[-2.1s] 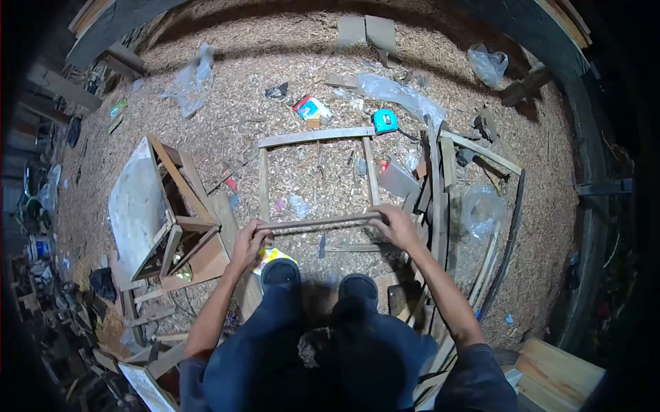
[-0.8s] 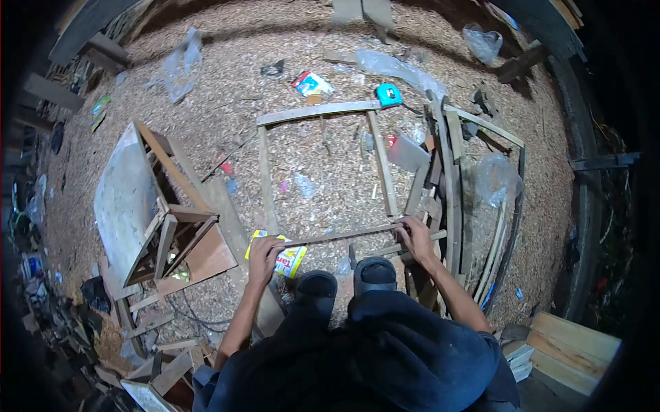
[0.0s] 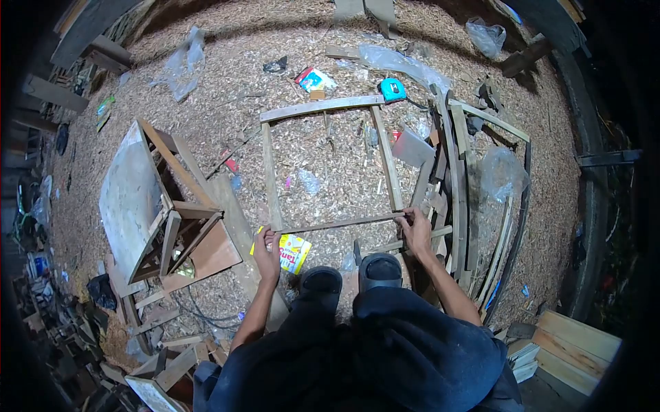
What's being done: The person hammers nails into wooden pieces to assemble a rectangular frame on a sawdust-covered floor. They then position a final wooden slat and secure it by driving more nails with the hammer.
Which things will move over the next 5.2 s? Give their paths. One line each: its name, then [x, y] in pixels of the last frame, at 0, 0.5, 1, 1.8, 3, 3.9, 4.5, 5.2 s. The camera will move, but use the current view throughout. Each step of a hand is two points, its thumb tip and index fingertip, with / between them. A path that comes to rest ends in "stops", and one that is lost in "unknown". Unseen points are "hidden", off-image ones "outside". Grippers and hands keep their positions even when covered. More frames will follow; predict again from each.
wooden-handled claw hammer: [394, 245] [394, 245] [394, 245] [394, 245] [394, 245] [414, 242] [461, 158] [421, 64]
left hand: [278, 235]/[271, 229] [277, 235]/[266, 224] [278, 235]/[268, 226] [279, 235]/[269, 224] [278, 236]/[269, 225] [269, 219]/[258, 204] [327, 131]/[330, 121] [377, 110]/[373, 95]
right hand: [399, 217]/[407, 211] [400, 217]/[408, 210] [397, 218]/[406, 204] [396, 210]/[405, 211] [400, 218]/[404, 211] [404, 254]/[412, 239] [418, 221]/[429, 210] [377, 133]/[394, 125]

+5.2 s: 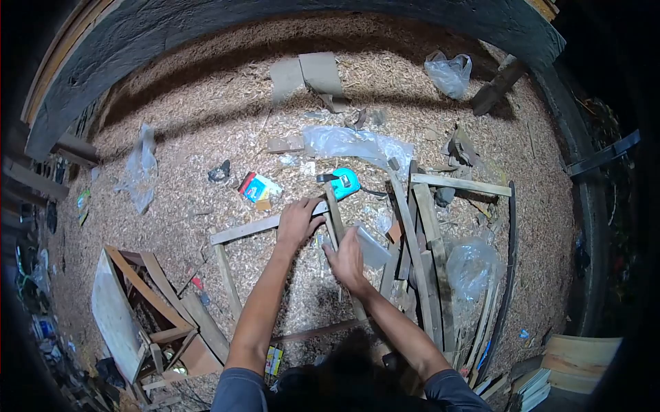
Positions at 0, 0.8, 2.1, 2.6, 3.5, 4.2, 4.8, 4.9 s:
wooden-handled claw hammer: [335, 216] [344, 208] [348, 215] [343, 227] [353, 227] [357, 231] [358, 219] [358, 222]
left hand: [324, 218]/[319, 200] [326, 213]/[321, 201] [303, 189]/[298, 201] [303, 188]/[298, 202] [303, 189]/[298, 203] [297, 187]/[291, 189] [299, 185]/[293, 187] [304, 185]/[298, 191]
right hand: [327, 245]/[346, 232] [332, 238]/[348, 229] [346, 238]/[353, 237] [349, 247]/[356, 237] [349, 245]/[357, 238] [350, 244]/[356, 241] [354, 238]/[364, 240] [345, 243]/[359, 245]

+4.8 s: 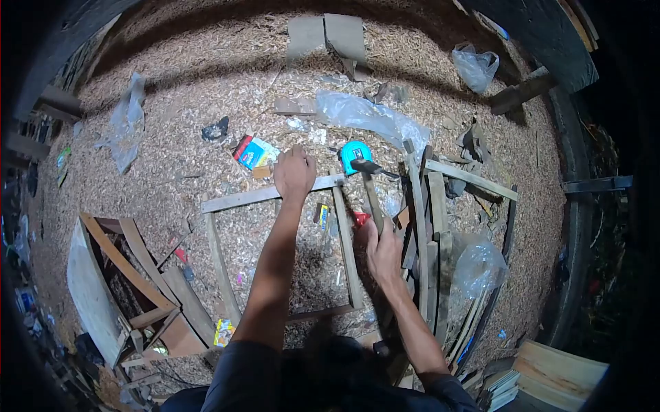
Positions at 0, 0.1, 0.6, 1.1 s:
wooden-handled claw hammer: [373, 201] [373, 204] [355, 211] [354, 213]
left hand: [309, 154]/[300, 155] [314, 155]/[306, 160] [340, 191]/[328, 173] [314, 176]/[300, 183]
right hand: [369, 222]/[377, 225] [359, 226]/[372, 229] [340, 239]/[358, 234] [339, 242]/[357, 237]

